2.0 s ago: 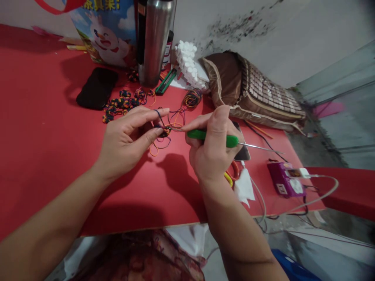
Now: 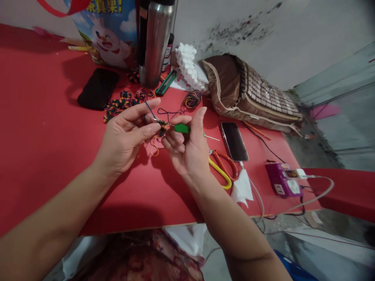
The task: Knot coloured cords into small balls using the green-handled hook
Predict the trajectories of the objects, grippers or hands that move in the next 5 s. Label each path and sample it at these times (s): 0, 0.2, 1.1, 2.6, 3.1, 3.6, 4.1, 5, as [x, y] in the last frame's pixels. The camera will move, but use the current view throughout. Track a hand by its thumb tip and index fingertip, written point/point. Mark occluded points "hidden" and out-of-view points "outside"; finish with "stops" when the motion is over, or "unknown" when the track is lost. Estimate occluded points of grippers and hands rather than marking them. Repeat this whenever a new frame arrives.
green-handled crochet hook: [189, 130] [190, 129] [186, 131] [199, 140] [207, 142] [194, 133] [187, 131] [183, 130]
small knotted piece of navy and orange cord: [163, 128] [163, 127] [164, 127] [158, 130] [156, 133] [162, 132] [165, 127] [162, 126]
left hand: [165, 125]/[158, 101] [167, 127]/[159, 101] [167, 128]/[160, 104] [165, 131]/[160, 105] [162, 135]/[164, 110] [169, 132]/[163, 108] [169, 132]/[161, 110] [166, 129]/[156, 106]
right hand: [206, 95]/[171, 124] [201, 97]/[171, 120] [196, 101]/[167, 120] [204, 117]/[172, 131] [213, 117]/[173, 134] [215, 108]/[170, 126] [203, 108]/[167, 119] [196, 106]/[165, 121]

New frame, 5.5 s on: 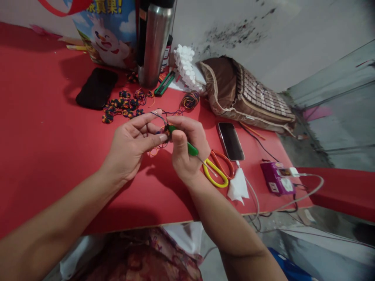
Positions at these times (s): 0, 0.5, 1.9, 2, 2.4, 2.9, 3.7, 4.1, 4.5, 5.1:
green-handled crochet hook: [183, 140] [189, 131] [204, 131] [203, 132] [200, 135] [190, 144] [196, 134] [185, 144] [194, 129] [207, 132]
small knotted piece of navy and orange cord: [167, 133] [171, 143] [165, 141] [164, 139] [163, 135] [159, 133] [163, 131] [166, 135] [170, 141] [166, 142]
left hand: [173, 137]/[164, 114] [175, 149]/[175, 120] [168, 138]/[166, 117] [168, 136]/[166, 115] [166, 135]/[163, 115] [166, 133]/[159, 111] [165, 133]/[160, 110] [167, 135]/[161, 113] [172, 142]/[170, 118] [166, 141]/[167, 116]
right hand: [175, 128]/[165, 121] [196, 99]/[176, 134] [209, 102]/[179, 133] [209, 102]/[178, 133] [200, 108]/[170, 132] [185, 124]/[161, 138] [202, 113]/[170, 129] [173, 132]/[160, 131] [202, 114]/[165, 130] [212, 108]/[173, 131]

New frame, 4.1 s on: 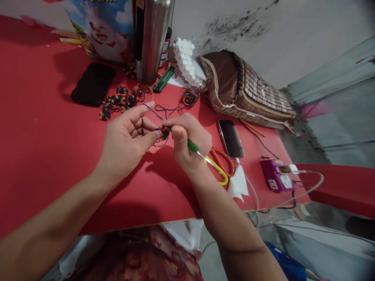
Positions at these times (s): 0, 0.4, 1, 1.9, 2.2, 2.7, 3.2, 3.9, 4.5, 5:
green-handled crochet hook: [185, 141] [194, 126] [207, 129] [198, 139] [190, 143] [173, 153] [178, 148] [172, 160] [197, 140] [195, 140]
small knotted piece of navy and orange cord: [165, 132] [170, 139] [165, 140] [161, 134] [158, 133] [154, 131] [157, 129] [156, 126] [159, 133] [160, 141]
left hand: [167, 132]/[160, 110] [172, 140]/[169, 115] [165, 138]/[166, 112] [165, 134]/[160, 112] [163, 132]/[159, 109] [160, 132]/[155, 109] [162, 131]/[155, 108] [160, 125]/[158, 98] [161, 130]/[171, 108] [160, 141]/[180, 131]
right hand: [172, 129]/[158, 129] [203, 110]/[164, 127] [213, 104]/[173, 128] [193, 120]/[167, 137] [181, 126]/[163, 140] [149, 139]/[152, 144] [160, 140]/[151, 135] [144, 145]/[150, 132] [200, 116]/[168, 131] [186, 110]/[164, 139]

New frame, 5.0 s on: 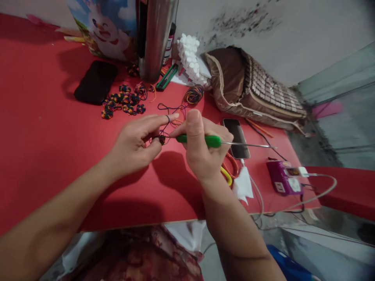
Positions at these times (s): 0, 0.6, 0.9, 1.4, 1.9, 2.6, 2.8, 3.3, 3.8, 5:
green-handled crochet hook: [198, 140] [204, 126] [199, 126] [191, 125] [186, 123] [181, 122] [182, 121] [173, 139] [179, 128] [200, 123]
small knotted piece of navy and orange cord: [161, 140] [163, 147] [166, 140] [162, 121] [159, 119] [156, 120] [156, 118] [154, 126] [157, 123] [155, 129]
left hand: [161, 141]/[182, 130] [167, 146]/[182, 121] [171, 140]/[175, 112] [169, 126]/[163, 99] [164, 122]/[159, 102] [158, 119]/[154, 99] [159, 119]/[154, 96] [167, 125]/[158, 100] [162, 126]/[157, 99] [164, 134]/[164, 103]
right hand: [189, 108]/[166, 138] [205, 79]/[182, 130] [205, 83]/[178, 125] [206, 88]/[172, 116] [199, 88]/[168, 112] [177, 101]/[163, 110] [179, 103]/[164, 107] [158, 126]/[148, 117] [169, 119]/[160, 113] [193, 101]/[180, 120]

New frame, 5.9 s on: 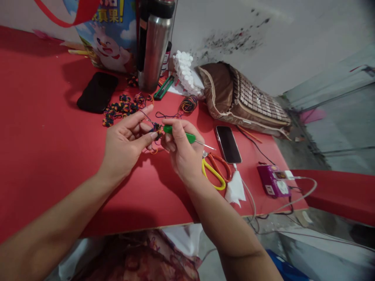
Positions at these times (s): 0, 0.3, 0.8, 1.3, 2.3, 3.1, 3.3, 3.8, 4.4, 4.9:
green-handled crochet hook: [179, 133] [177, 138] [188, 133] [200, 135] [201, 139] [167, 163] [170, 163] [185, 153] [202, 140] [194, 139]
small knotted piece of navy and orange cord: [158, 131] [159, 131] [163, 143] [166, 150] [161, 145] [154, 132] [155, 133] [157, 138] [159, 145] [164, 143]
left hand: [163, 134]/[160, 110] [163, 133]/[158, 109] [168, 144]/[168, 117] [167, 152]/[174, 123] [163, 145]/[168, 117] [163, 136]/[156, 114] [165, 135]/[158, 112] [161, 138]/[168, 119] [163, 144]/[175, 121] [169, 142]/[170, 117]
right hand: [174, 119]/[164, 123] [171, 128]/[161, 125] [194, 105]/[175, 134] [209, 105]/[183, 139] [203, 115]/[170, 123] [141, 149]/[147, 138] [147, 149]/[151, 140] [178, 138]/[161, 143] [209, 113]/[172, 130] [200, 119]/[162, 126]

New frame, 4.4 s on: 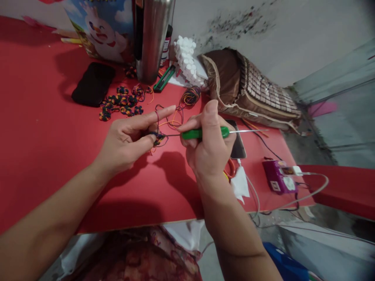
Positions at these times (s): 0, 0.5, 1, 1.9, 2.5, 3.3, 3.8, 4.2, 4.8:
green-handled crochet hook: [205, 133] [196, 132] [185, 127] [186, 127] [169, 140] [189, 135] [202, 133] [199, 127] [187, 126]
small knotted piece of navy and orange cord: [158, 140] [163, 137] [162, 130] [163, 127] [155, 129] [152, 125] [154, 133] [156, 134] [157, 125]
left hand: [162, 138]/[175, 112] [169, 136]/[169, 108] [168, 129]/[165, 109] [165, 125]/[159, 104] [164, 125]/[152, 107] [160, 124]/[152, 100] [162, 133]/[160, 107] [167, 133]/[162, 106] [161, 125]/[152, 97]
right hand: [213, 102]/[172, 123] [203, 109]/[161, 119] [197, 93]/[168, 119] [205, 95]/[167, 118] [159, 132]/[148, 126] [187, 114]/[166, 121] [206, 99]/[178, 126] [206, 91]/[177, 125] [198, 97]/[169, 116]

